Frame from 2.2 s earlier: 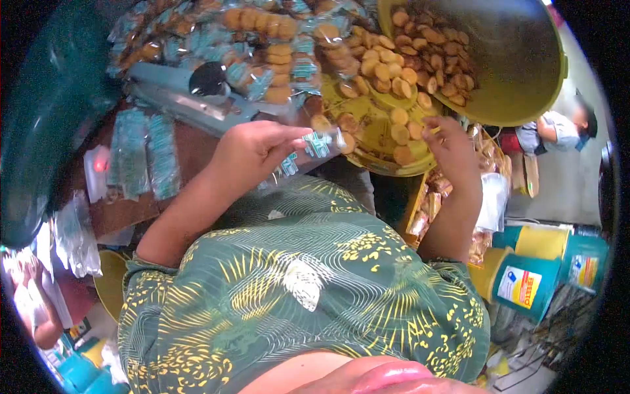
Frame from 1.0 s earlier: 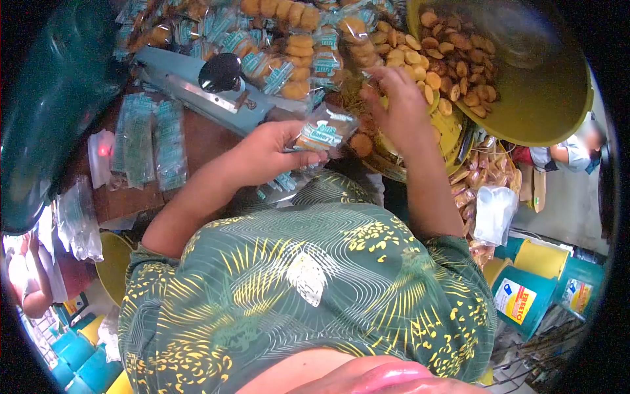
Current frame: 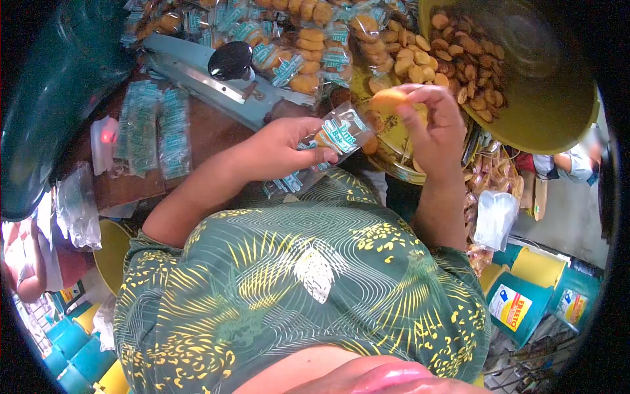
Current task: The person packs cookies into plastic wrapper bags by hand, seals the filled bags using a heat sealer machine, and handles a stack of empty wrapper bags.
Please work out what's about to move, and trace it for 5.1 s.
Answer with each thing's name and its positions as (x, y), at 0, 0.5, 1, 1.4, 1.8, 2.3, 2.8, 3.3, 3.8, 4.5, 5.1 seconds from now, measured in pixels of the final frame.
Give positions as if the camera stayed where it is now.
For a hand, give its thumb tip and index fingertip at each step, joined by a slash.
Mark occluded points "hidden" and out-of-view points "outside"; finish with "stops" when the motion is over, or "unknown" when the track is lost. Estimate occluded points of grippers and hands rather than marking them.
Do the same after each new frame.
clear cookie bag with teal print: (323, 150) (316, 156) (314, 154) (321, 158) (321, 150) (327, 149) (327, 144) (325, 143) (328, 147) (295, 144) (263, 156)
round golden cookie: (389, 99) (335, 133) hidden hidden hidden hidden hidden hidden hidden hidden hidden
round golden cookie: hidden (378, 86) (380, 88) (349, 146) hidden hidden hidden hidden hidden hidden hidden
left hand: (331, 158)/(336, 146) (337, 178)/(345, 142) (331, 172)/(344, 129) (335, 180)/(346, 136) (345, 166)/(349, 123) (340, 178)/(354, 128) (349, 169)/(353, 126) (333, 172)/(344, 133) (332, 187)/(343, 135) (314, 196)/(319, 125) (215, 145)/(264, 126)
right hand: (397, 108)/(405, 100) (338, 136)/(348, 121) (384, 87)/(388, 81) (358, 137)/(354, 128) (343, 122)/(356, 113) (423, 122)/(434, 114) (353, 122)/(362, 112) (444, 123)/(453, 118) (371, 112)/(367, 96) (295, 131)/(296, 95) (300, 113)/(308, 51)

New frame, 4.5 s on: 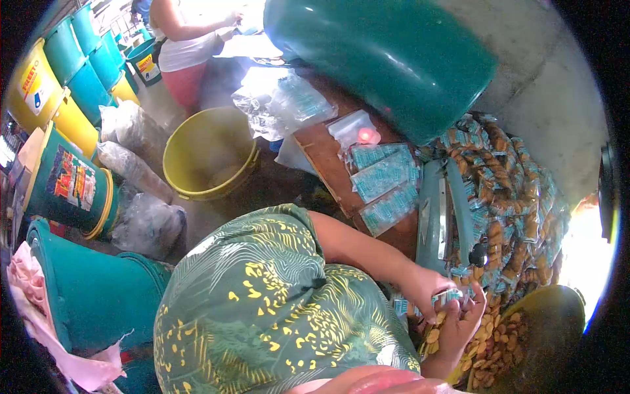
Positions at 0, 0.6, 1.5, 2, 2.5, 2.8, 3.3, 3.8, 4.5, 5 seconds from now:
clear cookie bag with teal print: (443, 299) (431, 288) (416, 226) (423, 229) (562, 175) hidden hidden hidden hidden hidden
left hand: (428, 326)/(449, 303) (438, 262)/(444, 278) (425, 221)/(428, 214) (437, 238)/(433, 221) (535, 153)/(529, 125) (291, 252)/(281, 252) (232, 255)/(232, 264) (239, 254)/(239, 262) (246, 248)/(245, 257) (362, 258)/(361, 258)
right hand: (456, 297)/(469, 286) (460, 292)/(489, 278) (456, 236)/(473, 217) (454, 234)/(467, 223) (457, 298)/(475, 281) (467, 324)/(478, 308) (453, 323)/(462, 309) (450, 325)/(458, 312) (437, 318)/(443, 311) (437, 321)/(443, 313)

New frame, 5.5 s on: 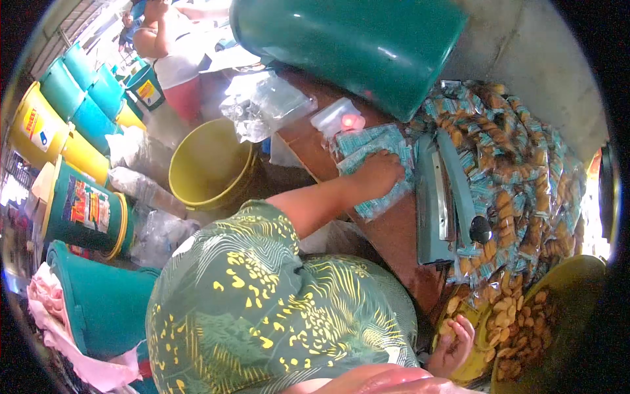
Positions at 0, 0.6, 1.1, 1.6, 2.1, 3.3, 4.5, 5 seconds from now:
clear cookie bag with teal print: (386, 197) (436, 243) (460, 314) (440, 304) (424, 282) stops
left hand: (397, 180)/(398, 175) (454, 231)/(462, 231) (452, 320)/(468, 313) (441, 300)/(441, 294) (422, 276)/(424, 271) stops
right hand: (447, 335)/(454, 326) (441, 314)/(453, 290) (457, 324)/(463, 328) (464, 315)/(473, 309) (502, 277)/(516, 268) (566, 285)/(576, 272) (513, 284)/(524, 281) (509, 290)/(520, 285)

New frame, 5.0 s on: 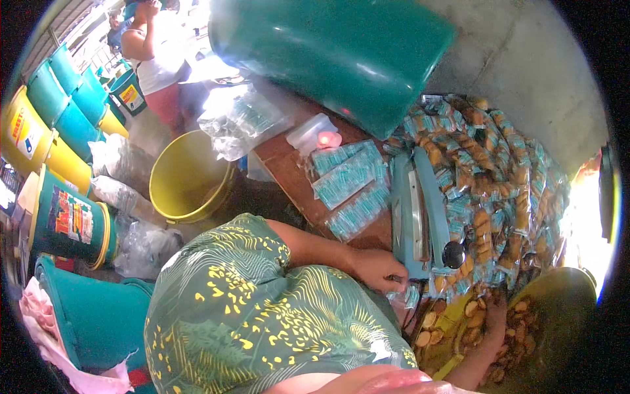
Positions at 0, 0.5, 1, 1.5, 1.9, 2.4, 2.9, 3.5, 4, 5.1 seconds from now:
clear cookie bag with teal print: (404, 296) (399, 291) (399, 290) (403, 289) (428, 304) (419, 316) (420, 301) (419, 313) (413, 313) (422, 312)
round golden cookie: hidden hidden hidden hidden (469, 321) (450, 310) (429, 296) hidden hidden hidden
left hand: (398, 292)/(399, 289) (397, 286)/(394, 282) (399, 285)/(396, 278) (403, 284)/(402, 282) (426, 303)/(439, 294) (418, 323)/(433, 312) (419, 310)/(428, 303) (424, 324)/(433, 316) (423, 328)/(428, 319) (422, 328)/(435, 315)
right hand: (489, 299)/(501, 293) (481, 316)/(487, 311) (487, 307)/(493, 300) (472, 318)/(479, 308) (471, 326)/(478, 315) (428, 321)/(437, 321) (455, 327)/(465, 324) (441, 322)/(452, 317) (463, 305)/(469, 306) (453, 343)/(464, 339)

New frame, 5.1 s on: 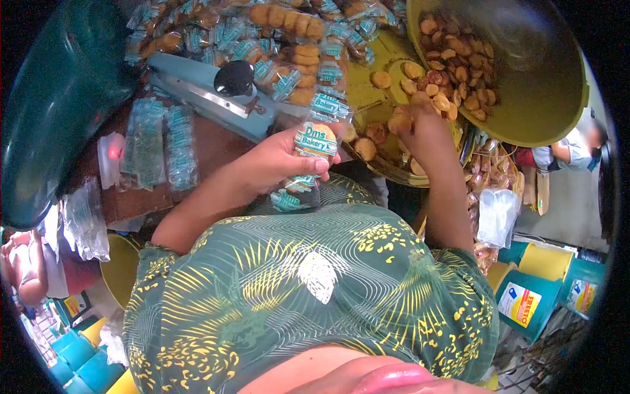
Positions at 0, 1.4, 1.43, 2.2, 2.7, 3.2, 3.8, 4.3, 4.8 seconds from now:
clear cookie bag with teal print: (313, 150) (314, 152) (312, 149) (331, 146) (345, 136) (263, 137) (196, 135) (195, 137) (214, 224)
blue heat sealer with black knob: (212, 96) (212, 96) (212, 96) (212, 96) (212, 96) (212, 96) (194, 99) (191, 103) (211, 101)
left hand: (327, 166)/(336, 131) (332, 173)/(338, 145) (330, 173)/(336, 143) (343, 176)/(342, 150) (329, 189)/(335, 147) (244, 156)/(248, 125) (182, 146)/(190, 130) (197, 113)/(199, 106) (205, 243)/(226, 206)
right hand: (402, 125)/(408, 110) (373, 103)/(371, 92) (384, 106)/(383, 91) (351, 114)/(349, 109) (370, 100)/(379, 68) (285, 105)/(287, 57) (222, 88)/(199, 61) (222, 95)/(196, 72) (253, 133)/(232, 103)

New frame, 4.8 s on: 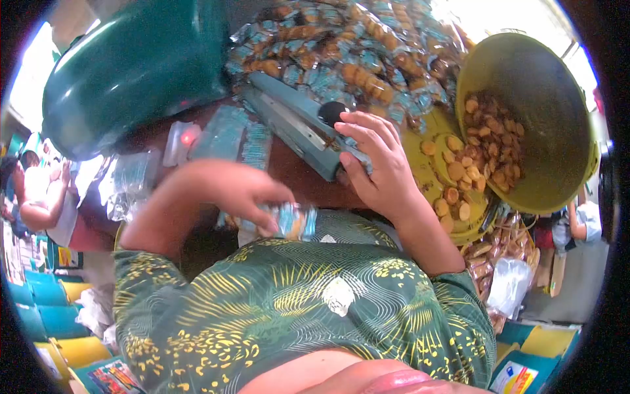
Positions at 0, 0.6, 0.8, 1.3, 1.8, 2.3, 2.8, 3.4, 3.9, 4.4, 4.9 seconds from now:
clear cookie bag with teal print: hidden (265, 128) (265, 128) (265, 128) (245, 153) (378, 141) (420, 202) (416, 181) (410, 170) (404, 182) (404, 182)
sealed pack of cookies: hidden (421, 130) (421, 130) (421, 130) (415, 119) (502, 72) hidden hidden hidden hidden hidden
small stack of golden cookies: hidden hidden hidden hidden hidden hidden hidden (433, 174) (433, 156) (433, 158) (432, 179)
left hand: (269, 231)/(293, 211) (576, 178)/(568, 218) (359, 302)/(364, 323) (248, 152)/(244, 145) (222, 151)/(219, 148) (256, 167)/(264, 136) (361, 203)/(390, 164) (374, 183)/(374, 176) (361, 173)/(362, 167) (370, 186)/(374, 176) (376, 186)/(383, 174)
right hand: (346, 154)/(342, 128) (457, 184)/(462, 172) (453, 178)/(457, 171) (453, 163)/(454, 152) (400, 143)/(403, 116) (490, 90)/(494, 69) (396, 197)/(393, 181) (438, 176)/(439, 165) (433, 164)/(434, 150) (435, 161)/(435, 148) (437, 187)/(437, 167)

